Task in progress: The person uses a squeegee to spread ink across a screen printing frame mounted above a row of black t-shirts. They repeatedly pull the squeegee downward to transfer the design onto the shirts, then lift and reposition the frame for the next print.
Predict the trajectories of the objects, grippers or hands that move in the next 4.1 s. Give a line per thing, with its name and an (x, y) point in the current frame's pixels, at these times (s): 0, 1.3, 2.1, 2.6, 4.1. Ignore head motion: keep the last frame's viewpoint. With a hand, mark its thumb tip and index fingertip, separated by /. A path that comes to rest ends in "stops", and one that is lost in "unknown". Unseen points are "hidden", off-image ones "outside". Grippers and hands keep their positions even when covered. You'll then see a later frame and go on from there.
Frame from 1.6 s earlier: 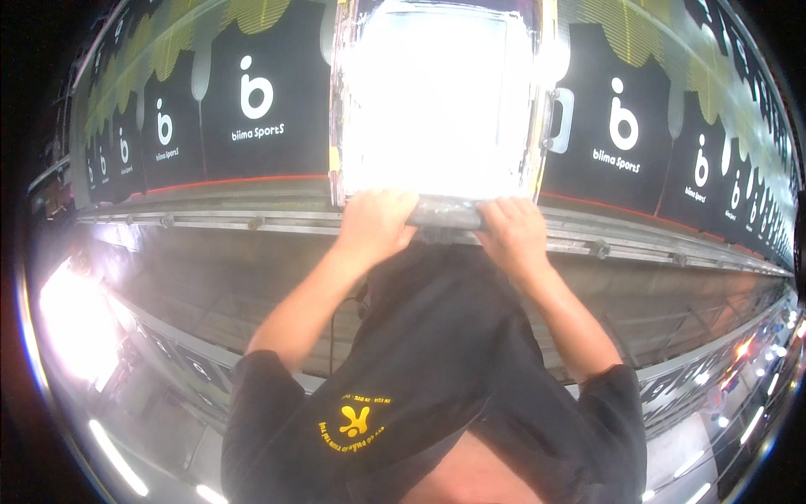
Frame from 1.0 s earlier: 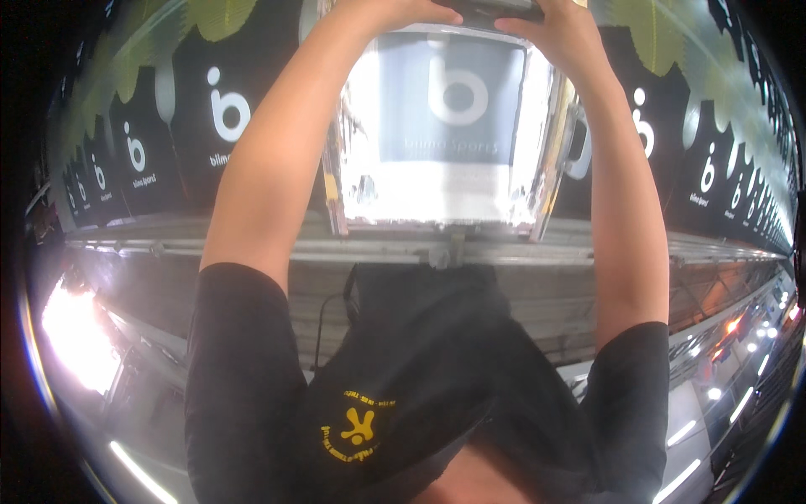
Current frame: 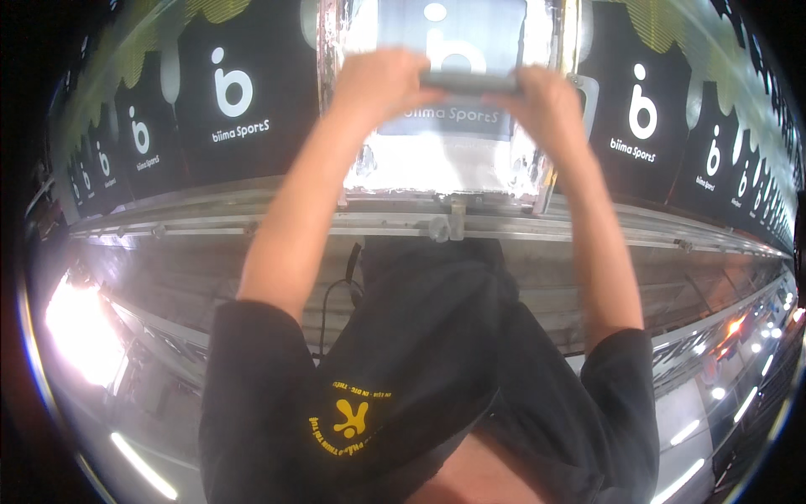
dark grey squeegee: (463, 83) (468, 5) (290, 175) (221, 71) (227, 154)
screen printing frame with white ink: (448, 78) (452, 75) (259, 97) (236, 97) (213, 105)
left hand: (447, 99)/(413, 75) (446, 22)/(435, 6) (267, 190)/(269, 166) (207, 91)/(207, 73) (223, 166)/(212, 153)
right hand: (488, 97)/(522, 89) (595, 72)/(590, 75) (413, 44)/(422, 37) (339, 60)/(355, 50) (244, 159)/(252, 138)

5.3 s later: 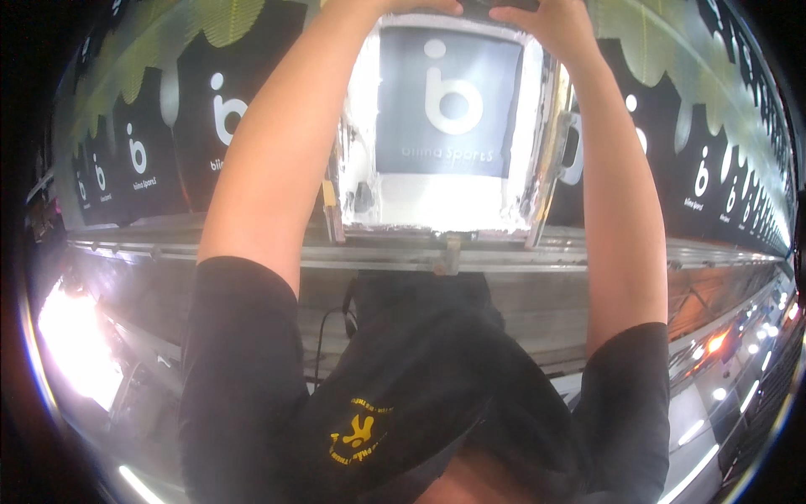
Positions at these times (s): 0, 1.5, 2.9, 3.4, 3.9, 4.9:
dark grey squeegee: (471, 8) (466, 9) (230, 172) (226, 34) (238, 145) (228, 40)
screen printing frame with white ink: (448, 111) (447, 101) (255, 110) (223, 131) stops
left hand: (453, 12)/outside (451, 27)/(439, 5) (212, 177)/(217, 161) (209, 57)/(205, 46) (228, 158)/(221, 148) (212, 61)/(207, 48)
right hand: (504, 18)/(529, 8) (580, 110)/(573, 116) (346, 87)/(359, 84) (266, 41)/(299, 12) (256, 150)/(267, 138) (240, 49)/(272, 17)

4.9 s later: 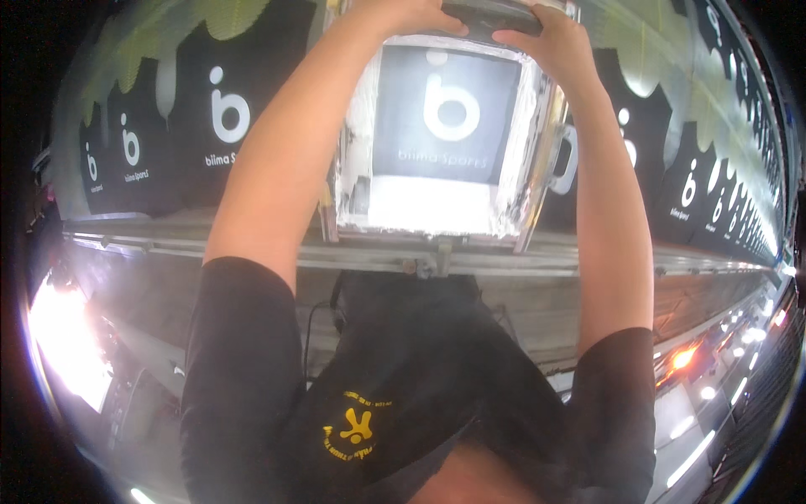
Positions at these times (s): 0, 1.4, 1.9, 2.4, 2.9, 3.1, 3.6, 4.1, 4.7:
dark grey squeegee: (474, 18) (460, 178) (479, 97) (459, 65) (393, 221) (308, 209) (226, 165) (229, 32) (240, 180)
screen printing frame with white ink: (446, 121) (446, 121) (446, 121) (445, 115) (401, 117) (313, 104) (256, 108) (221, 128) (221, 128)
left hand: (450, 30)/(428, 8) (450, 197)/(415, 172) (450, 112)/(432, 78) (437, 81)/(438, 60) (359, 229)/(377, 204) (280, 224)/(290, 193) (206, 173)/(212, 155) (211, 53)/(203, 43) (224, 188)/(222, 177)
right hand: (497, 39)/(525, 24) (483, 199)/(513, 187) (589, 128)/(586, 130) (585, 115)/(579, 116) (580, 93)/(575, 95) (462, 77)/(465, 79) (343, 85)/(356, 83) (253, 39)/(284, 14) (266, 190)/(264, 175)

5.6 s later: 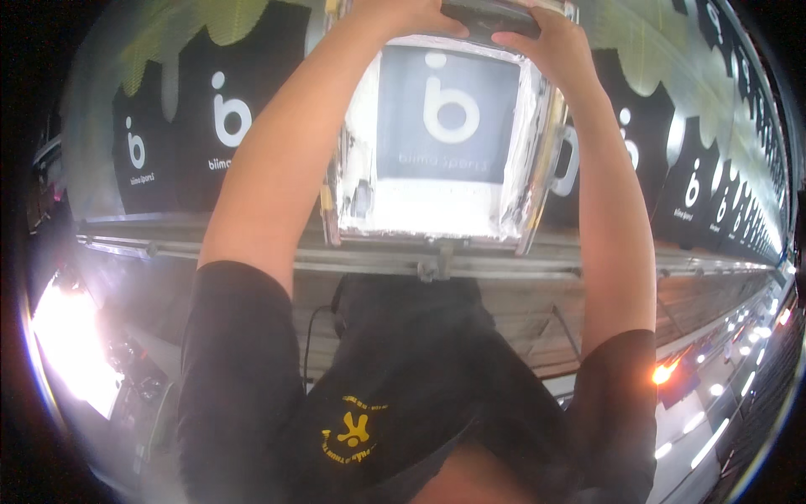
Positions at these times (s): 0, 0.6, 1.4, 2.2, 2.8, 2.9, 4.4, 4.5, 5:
dark grey squeegee: (474, 18) (471, 17) (461, 181) (467, 18) (432, 219) (423, 222) (229, 54) (233, 93) (250, 234)
screen printing frame with white ink: (446, 121) (446, 121) (446, 121) (444, 113) (434, 124) (425, 125) (215, 137) stops
left hand: (456, 39)/(435, 10) (467, 38)/(439, 10) (452, 200)/(416, 177) (455, 38)/(432, 16) (394, 235)/(410, 213) (385, 234)/(400, 210) (216, 74)/(207, 64) (221, 108)/(210, 96) (236, 243)/(229, 226)
right hand: (492, 43)/(526, 33) (496, 41)/(535, 46) (482, 200)/(514, 190) (575, 121)/(569, 126) (592, 103)/(587, 102) (588, 100)/(583, 99) (246, 68)/(275, 44) (247, 102)/(276, 80) (278, 250)/(271, 235)

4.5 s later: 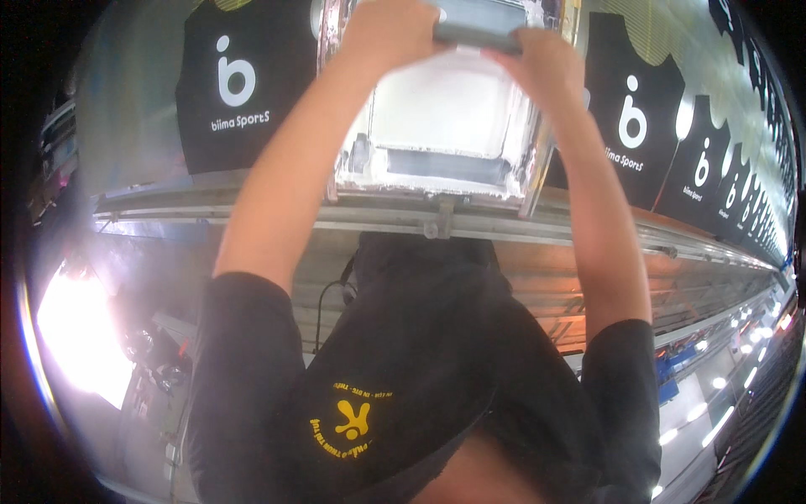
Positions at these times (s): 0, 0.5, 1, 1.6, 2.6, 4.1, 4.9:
dark grey squeegee: (463, 37) (441, 203) outside (452, 80) (457, 143) (325, 165) (245, 0)
screen printing frame with white ink: (448, 83) (448, 83) (448, 83) (448, 83) (448, 83) (315, 68) (256, 81)
left hand: (448, 47)/(422, 27) (409, 214)/(412, 191) outside (441, 97)/(414, 70) (444, 162)/(418, 137) (302, 179)/(312, 152) (229, 19)/(228, 10)
right hand: (483, 54)/(516, 46) (474, 224)/(481, 206) outside (474, 95)/(512, 83) (480, 155)/(510, 145) (481, 42)/(486, 41) (351, 49)/(372, 48)

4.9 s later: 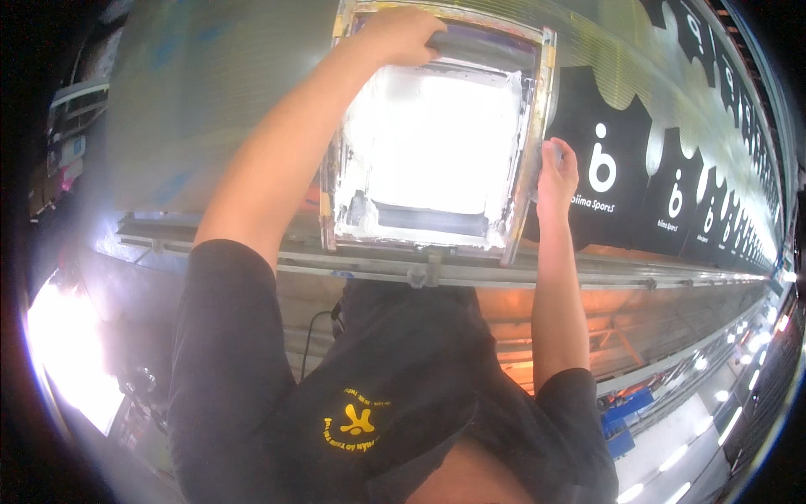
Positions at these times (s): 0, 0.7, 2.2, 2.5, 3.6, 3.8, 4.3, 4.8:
dark grey squeegee: (466, 47) (442, 165) (441, 149) (463, 42) (457, 100) (469, 49) (432, 200) (386, 171)
screen printing frame with white ink: (438, 136) (437, 141) (437, 141) (437, 141) (437, 141) (438, 134) (440, 141) (450, 191)
left hand: (442, 57)/(433, 44) (421, 172)/(406, 159) (435, 165)/(401, 142) (451, 55)/(430, 35) (443, 120)/(415, 91) (451, 65)/(429, 43) (396, 208)/(419, 187) (382, 189)/(369, 170)
right hand: (549, 142)/(553, 143) (466, 177)/(486, 167) (464, 163)/(495, 149) (480, 63)/(511, 60) (570, 147)/(570, 154) (557, 146)/(563, 147) (565, 133)/(559, 133) (622, 190)/(618, 174)

